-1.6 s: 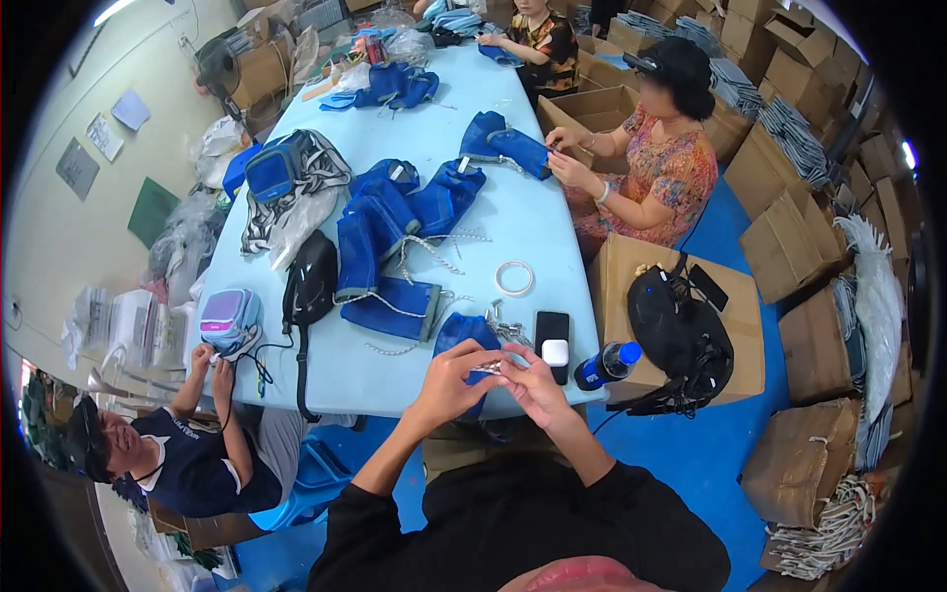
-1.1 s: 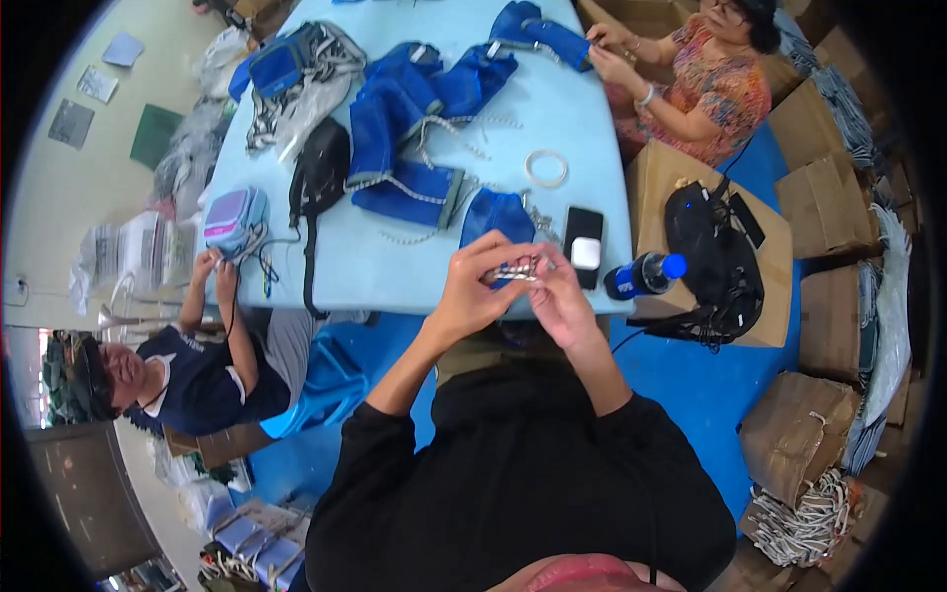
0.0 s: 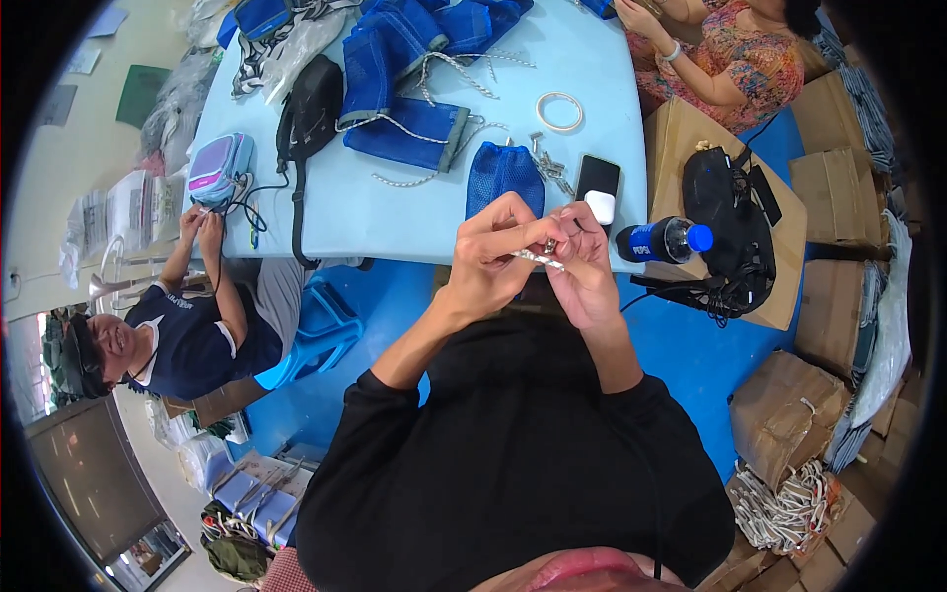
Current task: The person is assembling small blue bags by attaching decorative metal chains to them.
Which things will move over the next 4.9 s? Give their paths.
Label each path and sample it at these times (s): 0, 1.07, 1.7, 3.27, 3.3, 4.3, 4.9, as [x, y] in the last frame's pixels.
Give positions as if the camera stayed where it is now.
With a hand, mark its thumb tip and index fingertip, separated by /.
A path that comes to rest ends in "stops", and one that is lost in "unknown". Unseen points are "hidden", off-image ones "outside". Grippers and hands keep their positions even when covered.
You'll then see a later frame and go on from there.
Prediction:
blue mesh drawstring pouch: [505, 178] [364, 213] [496, 91] [385, 50] stops
blue mesh drawstring pouch: [402, 36] [402, 36] [402, 36] [402, 36] [402, 36] [398, 151] [455, 170]
small metal cord lock: [549, 247] [519, 192] hidden hidden hidden hidden hidden
left hand: [544, 246]/[564, 229] [527, 198]/[531, 177] [501, 28]/[476, 31] [454, 137]/[450, 123] [451, 136]/[447, 124] [354, 108]/[356, 117] [497, 211]/[517, 222]
right hand: [559, 245]/[564, 216] [551, 206]/[541, 198] [508, 271]/[503, 270] [513, 271]/[510, 269] [513, 268]/[510, 267] [501, 199]/[493, 189] [539, 250]/[550, 218]

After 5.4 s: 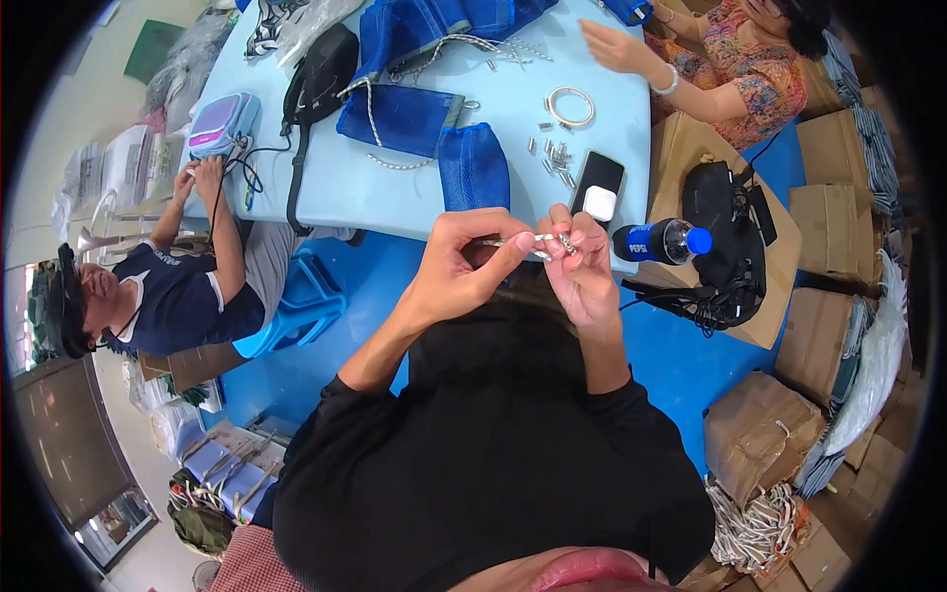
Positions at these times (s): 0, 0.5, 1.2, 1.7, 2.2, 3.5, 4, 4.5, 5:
blue mesh drawstring pouch: [475, 170] [484, 186] [485, 194] [486, 192] [488, 194] [514, 180] stops
small metal cord lock: [567, 243] [569, 255] [556, 256] [552, 260] [542, 262] [550, 248] stops
left hand: [526, 239]/[531, 248] [535, 260]/[536, 258] [522, 263]/[524, 250] [520, 268]/[525, 257] [520, 264]/[528, 254] [516, 247]/[520, 240] [500, 247]/[526, 231] [510, 251]/[525, 239] [502, 257]/[529, 239]
right hand: [570, 261]/[575, 242] [568, 271]/[594, 252] [543, 262]/[599, 282] [541, 266]/[598, 287] [539, 263]/[584, 291] [534, 258]/[583, 279] [537, 252]/[584, 278] [534, 250]/[581, 282] [534, 253]/[579, 287]

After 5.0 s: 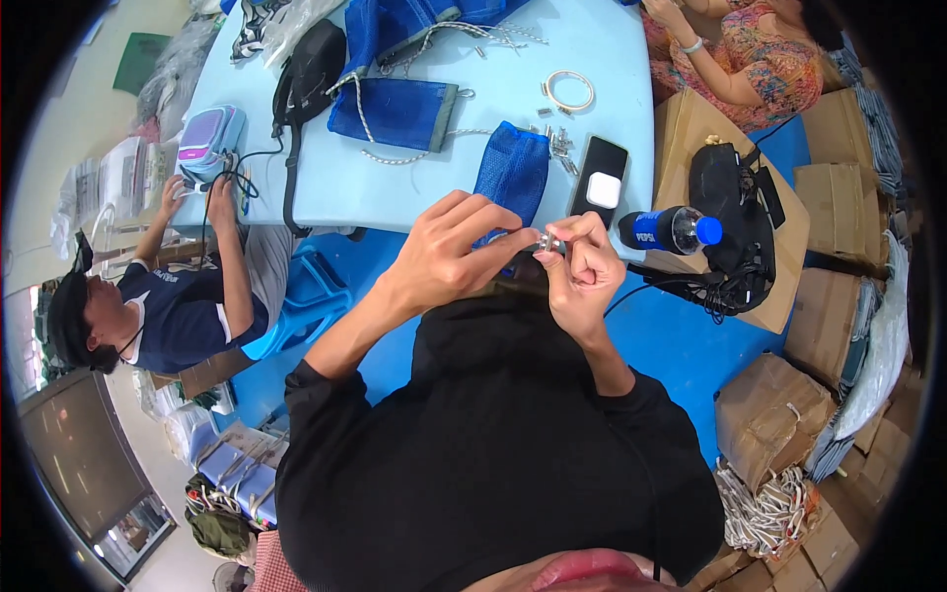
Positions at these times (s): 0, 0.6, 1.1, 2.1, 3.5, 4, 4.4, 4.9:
blue mesh drawstring pouch: [512, 170] [513, 171] [507, 167] [500, 170] [507, 159] [496, 164] [476, 184] [457, 186]
small metal cord lock: [549, 243] [545, 242] [527, 223] [524, 229] [479, 206] [468, 198] [446, 191] [439, 184]
left hand: [503, 254]/[529, 235] [503, 261]/[529, 242] [493, 245]/[509, 226] [516, 231]/[531, 214] [472, 211]/[478, 191] [456, 205]/[469, 188] [442, 201]/[450, 179] [439, 192]/[437, 171]
right hand: [536, 247]/[584, 280] [532, 247]/[580, 276] [539, 226]/[534, 222] [533, 222]/[529, 236] [492, 223]/[489, 222] [529, 205]/[527, 201] [537, 196]/[529, 191] [531, 199]/[536, 201]

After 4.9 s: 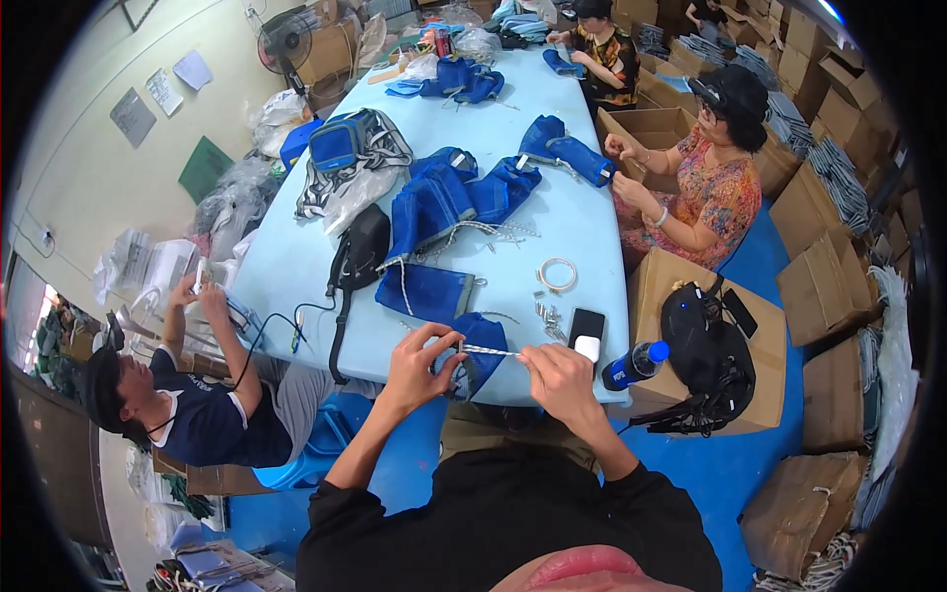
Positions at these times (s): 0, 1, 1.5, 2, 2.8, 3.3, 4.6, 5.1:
blue mesh drawstring pouch: [473, 349] [466, 336] [483, 318] [485, 326] [492, 325] [486, 329] [499, 319] [502, 327]
small metal cord lock: [460, 348] [436, 343] [459, 359] [444, 355] [450, 350] [437, 354] [458, 338] [453, 343]
left hand: [460, 355]/[459, 338] [429, 349]/[438, 335] [464, 367]/[458, 352] [446, 363]/[443, 344] [443, 358]/[449, 342] [427, 359]/[442, 339] [451, 343]/[460, 327] [451, 352]/[456, 328]
right hand: [526, 357]/[529, 357] [523, 376]/[529, 370] [508, 395]/[512, 390] [485, 386]/[485, 380] [493, 375]/[496, 366] [463, 394]/[460, 389] [500, 380]/[503, 391] [501, 378]/[503, 398]

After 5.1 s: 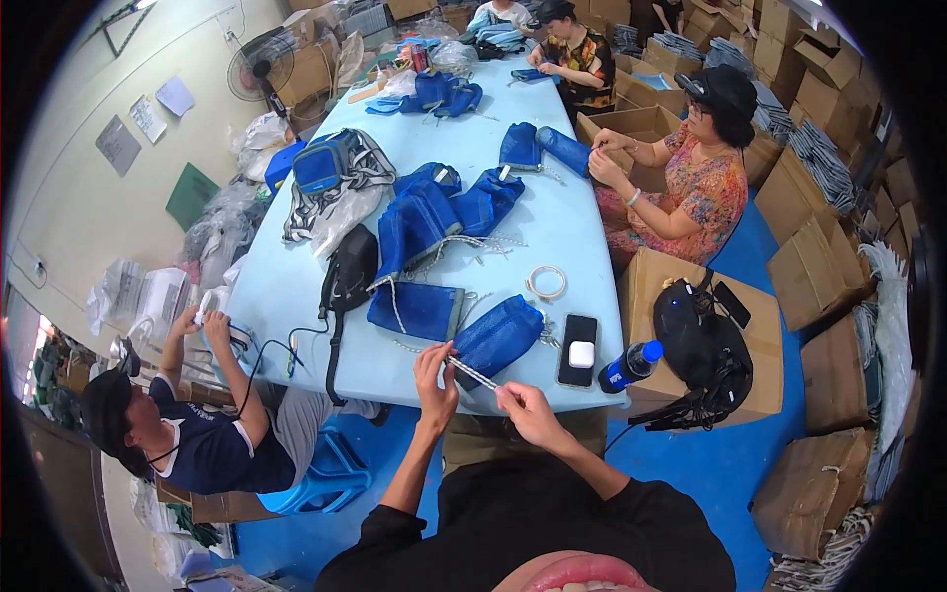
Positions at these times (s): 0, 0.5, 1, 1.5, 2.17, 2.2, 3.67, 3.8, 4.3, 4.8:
blue mesh drawstring pouch: [496, 339] [482, 328] [425, 323] [475, 345] [460, 345] [461, 346] [461, 359] [481, 357] [495, 359] [481, 347]
small metal cord lock: [448, 358] [441, 352] [406, 312] [448, 322] [423, 336] [423, 336] [433, 349] hidden hidden hidden
left hand: [447, 367]/[450, 343] [438, 357]/[440, 343] [400, 315]/[405, 301] [440, 332]/[444, 317] [421, 346]/[425, 327] [420, 346]/[425, 327] [425, 358]/[430, 340] [443, 357]/[448, 338] [459, 367]/[461, 344] [443, 350]/[452, 334]
right hand: [498, 389]/[502, 409] [506, 390]/[513, 410] [501, 382]/[514, 405] [516, 372]/[519, 398] [518, 377]/[525, 395] [518, 376]/[524, 394] [477, 391]/[492, 363] [463, 384]/[472, 372] [478, 369]/[475, 390] [494, 375]/[491, 406]

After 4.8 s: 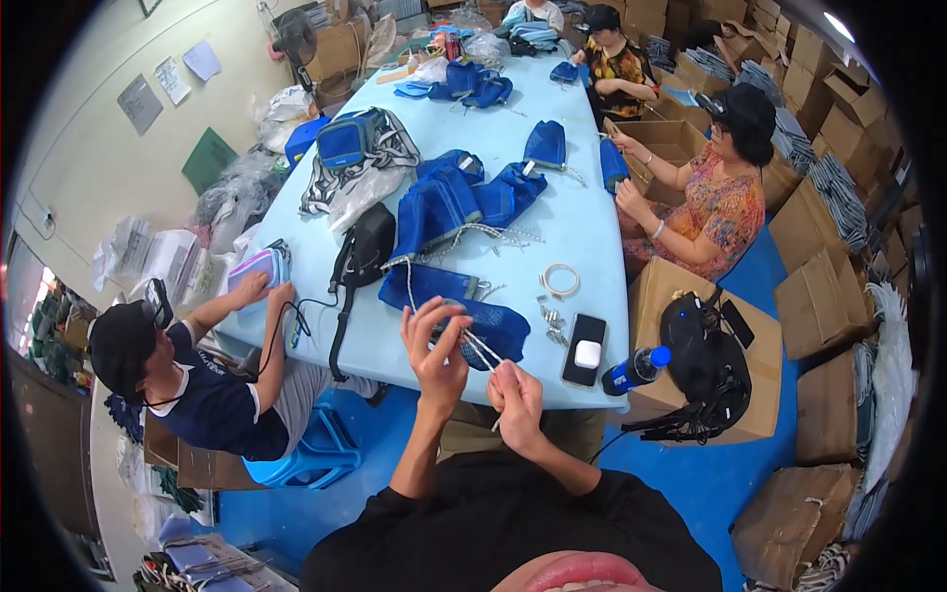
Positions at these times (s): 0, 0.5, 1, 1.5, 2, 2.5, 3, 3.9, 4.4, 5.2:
blue mesh drawstring pouch: [493, 333] [439, 321] [444, 327] [445, 329] [447, 327] [499, 332] [498, 337] [511, 346] [521, 357] [515, 379]
left hand: [453, 333]/[465, 317] [403, 307]/[415, 290] [406, 309]/[417, 292] [395, 317]/[408, 298] [392, 318]/[406, 297] [492, 381]/[501, 355] [506, 378]/[510, 371] [476, 385]/[495, 370] [465, 388]/[477, 380] [457, 395]/[463, 390]
right hand: [503, 362]/[496, 393] [511, 362]/[515, 386] [520, 364]/[509, 386] [514, 370]/[508, 392] [513, 381]/[510, 393] [515, 373]/[513, 379] [528, 372]/[524, 370] [484, 392]/[482, 388] [485, 395]/[487, 401] [492, 417]/[485, 409]

